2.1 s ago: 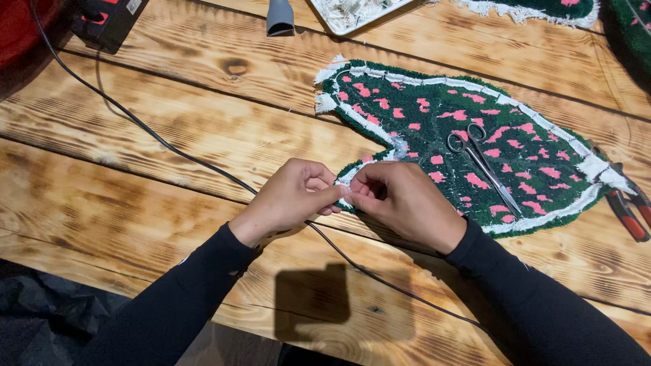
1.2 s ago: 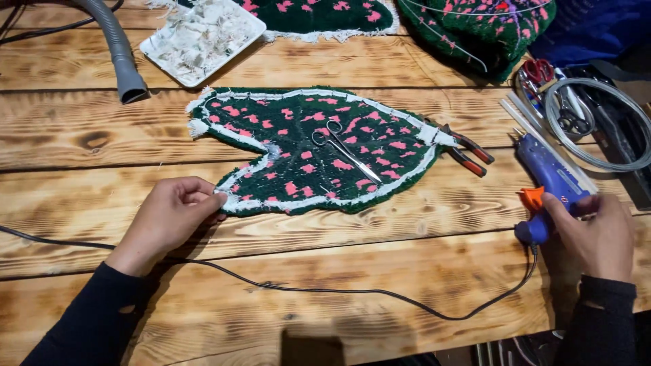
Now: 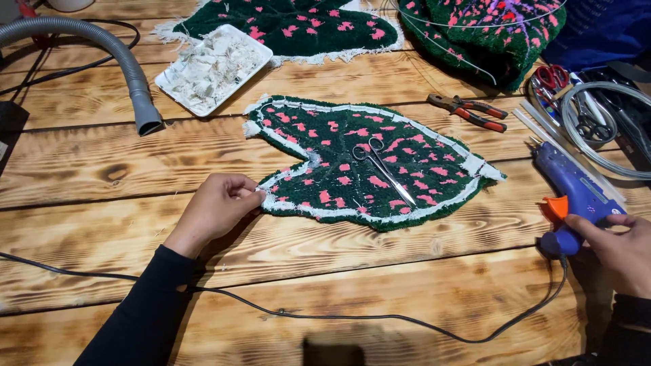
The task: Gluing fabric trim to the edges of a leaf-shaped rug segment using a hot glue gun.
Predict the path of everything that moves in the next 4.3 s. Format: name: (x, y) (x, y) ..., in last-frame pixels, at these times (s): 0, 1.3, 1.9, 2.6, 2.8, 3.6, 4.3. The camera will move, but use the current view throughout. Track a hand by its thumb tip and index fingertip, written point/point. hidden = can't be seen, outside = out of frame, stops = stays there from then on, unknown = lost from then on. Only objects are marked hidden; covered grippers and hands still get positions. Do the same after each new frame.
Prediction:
green leaf rug segment with white trim: (364, 163) (358, 154) (352, 141) (353, 126) (342, 127) stops
blue hot glue gun: (574, 191) (363, 135) (353, 138) (361, 147) (359, 149) (357, 152) (363, 147)
left hand: (263, 196)/(260, 199) (256, 178)/(261, 179) (274, 208)/(270, 207) (258, 187)/(262, 171) (264, 188)/(264, 172) (260, 171)/(265, 163) (241, 217)/(238, 213)
right hand: (572, 220)/(605, 224) (411, 155)/(402, 167) (373, 160)/(352, 167) (376, 171)/(357, 172) (376, 158)/(356, 175) (374, 164)/(353, 177) (390, 147)/(364, 161)

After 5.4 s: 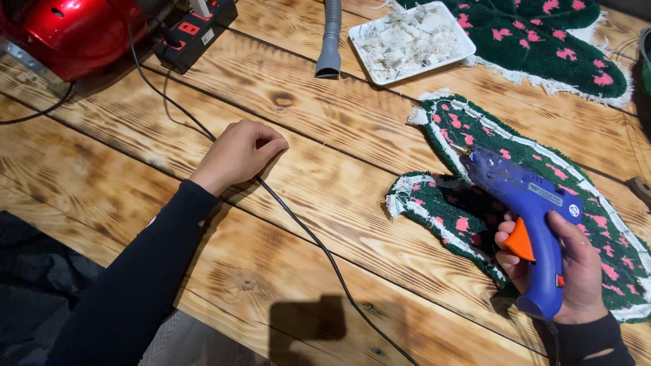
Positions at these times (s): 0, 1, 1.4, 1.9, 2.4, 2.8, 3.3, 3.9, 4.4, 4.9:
blue hot glue gun: (527, 198) (524, 199) (525, 199) (524, 199) (521, 200) (519, 204) (516, 204) stops
left hand: (285, 143)/(280, 147) (284, 149)/(277, 150) (294, 174)/(291, 172) (316, 138)/(309, 138) (325, 142)/(316, 144) (383, 73)/(376, 78) (416, 31)/(412, 36) (402, 81)/(405, 86) (402, 84)/(396, 85) (418, 45)/(410, 47)
right hand: (556, 214)/(511, 212) (552, 214)/(509, 212) (553, 214)/(509, 214) (552, 215)/(508, 216) (551, 217)/(507, 217) (549, 219)/(503, 221) (546, 221)/(499, 222) (543, 223)/(496, 223) stops

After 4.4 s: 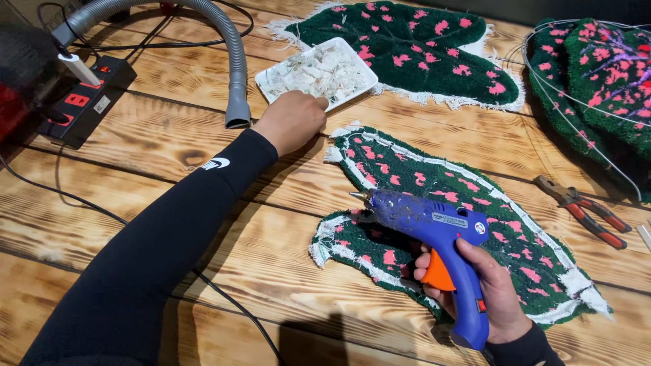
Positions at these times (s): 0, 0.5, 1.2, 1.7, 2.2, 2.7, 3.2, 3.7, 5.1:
blue hot glue gun: (435, 225) (432, 225) (459, 192) (453, 201) (455, 199) (455, 203) (454, 203) (509, 180) (508, 188)
left hand: (315, 121)/(310, 122) (320, 83)/(313, 86) (363, 150)/(359, 165) (365, 180)/(367, 203) (360, 176)/(365, 197) (335, 159)/(342, 176) (325, 161)/(339, 177) (354, 176)/(355, 183) (390, 197)/(381, 200)
right hand: (462, 239)/(423, 244) (459, 238)/(422, 248) (482, 204)/(435, 200) (476, 211)/(432, 206) (475, 213)/(434, 202) (472, 216)/(432, 208) (471, 216)/(430, 211) (530, 195)/(483, 192) (526, 201)/(488, 196)

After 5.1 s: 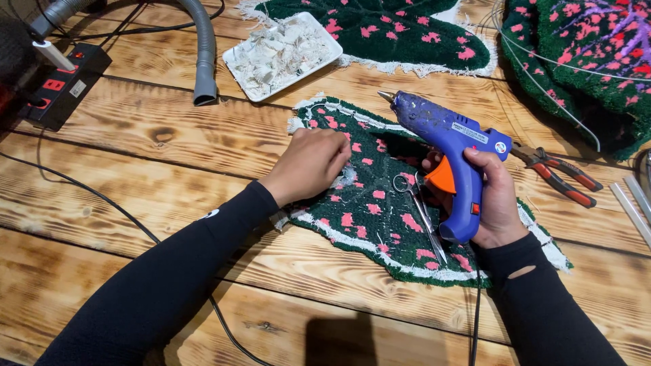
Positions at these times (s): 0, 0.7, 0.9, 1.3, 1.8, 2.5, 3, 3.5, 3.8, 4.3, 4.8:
left hand: (347, 153)/(340, 158) (344, 150)/(336, 154) (344, 146)/(337, 149) (344, 165)/(340, 164) (332, 128)/(327, 131) (339, 151)/(331, 153) (308, 92)/(304, 97) (284, 16)/(281, 26) (271, 20)/(267, 27) (295, 21)/(275, 25) (333, 184)/(332, 180)

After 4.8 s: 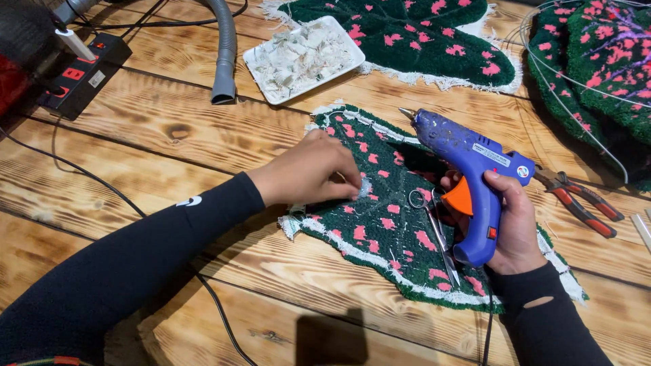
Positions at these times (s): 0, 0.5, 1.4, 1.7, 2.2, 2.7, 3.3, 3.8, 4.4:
left hand: (353, 195)/(352, 191) (347, 216)/(345, 213) (356, 217)/(347, 215) (356, 214)/(351, 211) (358, 215)/(351, 211) (361, 216)/(353, 210) (363, 218)/(358, 214) (394, 260)/(385, 257) (398, 233)/(391, 227)

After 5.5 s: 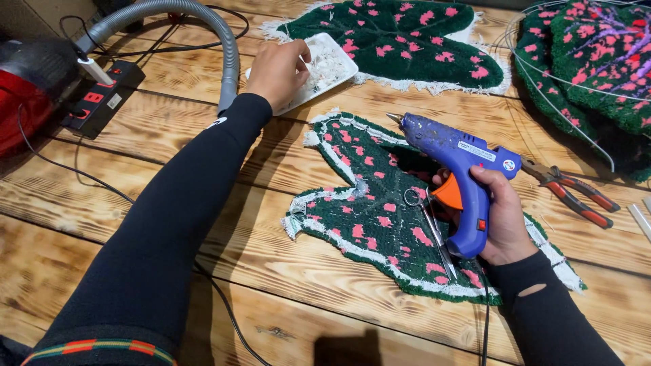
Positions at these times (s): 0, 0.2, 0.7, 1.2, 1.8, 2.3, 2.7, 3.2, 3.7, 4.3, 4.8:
blue hot glue gun: (463, 159) (462, 158) (461, 159) (484, 152) (489, 150) (421, 189) (419, 185) (419, 180) (420, 185) (411, 184) (412, 185)
small steel scissors: (431, 225) (431, 225) (431, 225) (434, 228) (385, 169) (352, 147) stops
left hand: (306, 71)/(306, 61) (304, 64)/(303, 55) (319, 128)/(315, 128) (405, 217)/(408, 205) (352, 165)/(357, 156) (316, 180)/(308, 184) (304, 177)/(308, 183) (302, 179)/(306, 183) (325, 182)/(326, 188) (398, 195)/(400, 192) (398, 197)/(402, 204)
right hand: (477, 168)/(446, 166) (476, 168)/(445, 166) (477, 169)/(444, 168) (501, 165)/(462, 168) (511, 164)/(469, 166) (441, 188)/(412, 201) (440, 186)/(411, 201) (440, 179)/(406, 197) (439, 196)/(404, 189) (425, 195)/(399, 191) (427, 198)/(397, 209)

